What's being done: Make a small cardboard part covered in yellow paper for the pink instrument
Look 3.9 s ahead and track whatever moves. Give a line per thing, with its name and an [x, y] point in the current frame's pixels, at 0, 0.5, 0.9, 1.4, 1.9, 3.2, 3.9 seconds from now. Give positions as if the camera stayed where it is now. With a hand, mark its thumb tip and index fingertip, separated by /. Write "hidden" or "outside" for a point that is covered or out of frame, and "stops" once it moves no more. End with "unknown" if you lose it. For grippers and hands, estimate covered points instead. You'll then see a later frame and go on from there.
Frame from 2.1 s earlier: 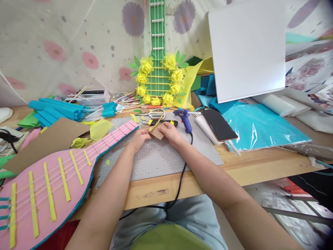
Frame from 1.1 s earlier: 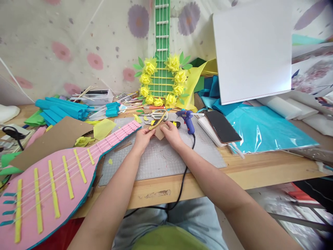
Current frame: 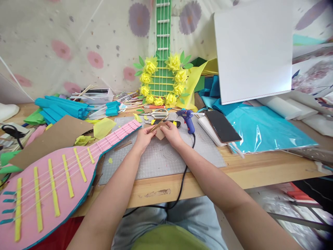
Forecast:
cardboard square with yellow paper edging: [159, 132] [160, 132] [160, 132] [156, 129] [157, 128] [131, 118] [133, 118]
curved yellow paper strip: hidden hidden hidden hidden hidden [145, 120] [152, 123]
left hand: [159, 131]/[159, 125] [161, 132]/[161, 128] [161, 133]/[161, 131] [153, 126]/[153, 127] [147, 126]/[147, 123] [133, 122]/[130, 123] [136, 122]/[132, 122]
right hand: [161, 127]/[161, 127] [162, 128]/[162, 128] [161, 129]/[162, 128] [161, 126]/[162, 125] [165, 126]/[167, 122] [145, 132]/[146, 126] [163, 125]/[163, 126]

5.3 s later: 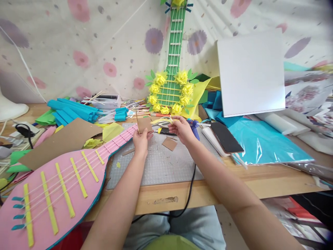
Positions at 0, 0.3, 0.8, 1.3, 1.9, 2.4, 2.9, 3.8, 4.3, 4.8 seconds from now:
cardboard square with yellow paper edging: [144, 125] [152, 130] [156, 131] [158, 132] [159, 133] [159, 134] [156, 136] [158, 140] [160, 137] [167, 132]
curved yellow paper strip: [162, 120] [164, 126] [165, 125] [165, 126] [167, 128] [167, 128] [172, 133] [166, 128] [178, 124] [178, 131]
left hand: [146, 129]/[144, 128] [154, 134]/[151, 132] [158, 135]/[157, 132] [162, 137]/[160, 133] [164, 138]/[162, 134] [162, 138]/[161, 135] [158, 138]/[154, 132] [157, 143]/[157, 136] [159, 137]/[156, 133] [165, 138]/[164, 130]
right hand: [172, 122]/[172, 118] [174, 127]/[178, 129] [168, 133]/[170, 132] [166, 135]/[167, 136] [168, 132]/[168, 136] [167, 134]/[168, 138] [174, 130]/[173, 136] [171, 133]/[171, 132] [179, 128]/[181, 125] [170, 135]/[169, 134]

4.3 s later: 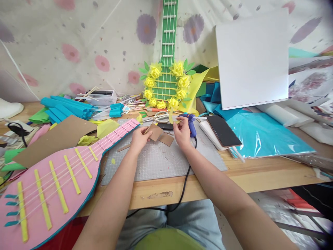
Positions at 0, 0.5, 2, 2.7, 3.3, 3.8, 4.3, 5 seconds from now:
cardboard square with yellow paper edging: [155, 133] [162, 127] [163, 130] [163, 130] [154, 129] [153, 128] stops
curved yellow paper strip: [172, 118] [173, 126] [178, 125] [178, 126] [173, 124] [173, 129] stops
blue hot glue gun: [190, 122] [190, 122] [190, 122] [190, 122] [190, 122] [188, 120] [180, 124] [179, 124]
left hand: [154, 132]/[151, 128] [160, 133]/[158, 125] [159, 133]/[160, 133] [159, 134]/[158, 131] [155, 131]/[153, 129] [153, 130]/[152, 127] stops
right hand: [174, 123]/[176, 119] [165, 130]/[165, 128] [161, 131]/[164, 128] [161, 133]/[163, 123] [172, 133]/[173, 132] [183, 125]/[187, 125] [179, 128]/[180, 134] [176, 129]/[181, 135]

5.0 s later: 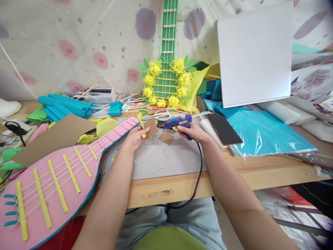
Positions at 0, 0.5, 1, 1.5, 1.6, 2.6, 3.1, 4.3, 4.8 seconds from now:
blue hot glue gun: [180, 122] [180, 121] [181, 121] [182, 120] [182, 120] [182, 121] [183, 122] [194, 113] [192, 116]
right hand: [177, 127]/[182, 133] [177, 127]/[182, 133] [177, 126]/[182, 132] [178, 126]/[183, 132] [178, 126]/[183, 132] [178, 128]/[184, 133] [179, 127]/[184, 133] [188, 116]/[189, 122] [186, 119]/[190, 121]

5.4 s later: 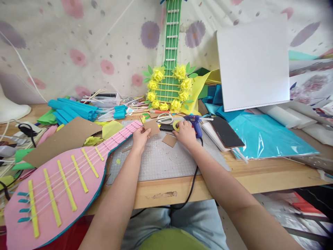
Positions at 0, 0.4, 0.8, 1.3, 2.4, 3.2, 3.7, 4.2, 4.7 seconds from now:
cardboard square with yellow paper edging: [151, 128] [150, 128] [152, 129] [154, 131] [152, 128] [152, 129] [154, 130] [158, 133] [158, 133]
curved yellow paper strip: [175, 126] [166, 119] [160, 116] [172, 128] [172, 117] [172, 124] [173, 119] [170, 121] [168, 123]
left hand: [152, 129]/[150, 126] [149, 129]/[149, 126] [152, 130]/[152, 128] [153, 131]/[153, 129] [151, 129]/[151, 127] [153, 129]/[151, 127] [154, 130]/[153, 128] [158, 133]/[156, 130] [159, 133]/[157, 130]
right hand: [174, 130]/[177, 127] [179, 116]/[178, 115] [175, 114]/[175, 113] [174, 121]/[172, 122] [173, 123]/[176, 119] [170, 122]/[171, 127] [167, 126]/[169, 127] [164, 131]/[167, 129] [164, 131]/[166, 130]

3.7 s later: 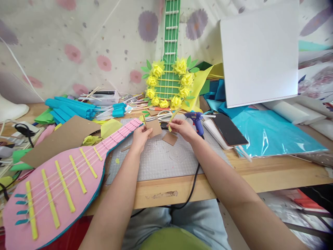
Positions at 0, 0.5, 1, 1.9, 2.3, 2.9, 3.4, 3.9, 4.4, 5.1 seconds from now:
curved yellow paper strip: [173, 118] [168, 120] [166, 122] stops
left hand: [154, 128]/[152, 126] [158, 131]/[156, 129] stops
right hand: [168, 124]/[169, 125] [164, 129]/[167, 127] [163, 130]/[166, 128] [162, 130]/[165, 129] [162, 130]/[165, 129] stops

